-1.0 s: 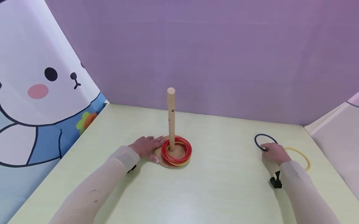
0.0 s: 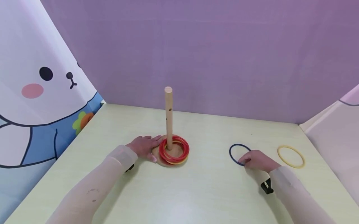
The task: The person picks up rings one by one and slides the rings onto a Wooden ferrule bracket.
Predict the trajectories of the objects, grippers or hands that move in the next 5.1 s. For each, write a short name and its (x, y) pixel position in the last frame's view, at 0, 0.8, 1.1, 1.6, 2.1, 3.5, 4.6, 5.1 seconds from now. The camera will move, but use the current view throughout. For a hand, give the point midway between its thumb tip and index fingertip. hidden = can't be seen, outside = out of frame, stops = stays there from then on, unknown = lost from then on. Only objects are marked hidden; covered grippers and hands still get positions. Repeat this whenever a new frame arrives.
blue plastic ring: (241, 155) (231, 164) (231, 164) (231, 164) (231, 164) (231, 165) (231, 165) (229, 163)
right hand: (242, 167) (233, 166) (233, 162) (236, 156) (240, 158) (240, 163) (239, 163) (238, 161)

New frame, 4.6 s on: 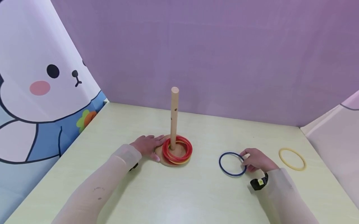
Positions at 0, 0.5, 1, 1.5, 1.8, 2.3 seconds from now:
blue plastic ring: (233, 164) (231, 162) (228, 154) (219, 139) (217, 131) (211, 114)
right hand: (240, 162) (239, 160) (236, 152) (228, 135) (226, 126) (222, 110)

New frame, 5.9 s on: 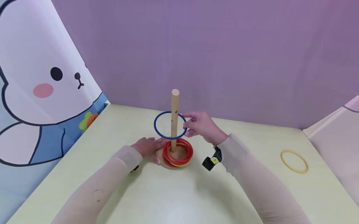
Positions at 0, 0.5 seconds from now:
blue plastic ring: (171, 125) (176, 131)
right hand: (181, 120) (186, 126)

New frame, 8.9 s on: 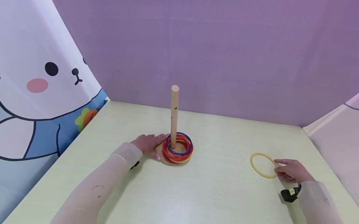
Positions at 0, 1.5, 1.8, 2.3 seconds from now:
yellow plastic ring: (265, 166) (261, 165) (259, 165) (255, 162)
right hand: (274, 166) (271, 165) (270, 163) (264, 160)

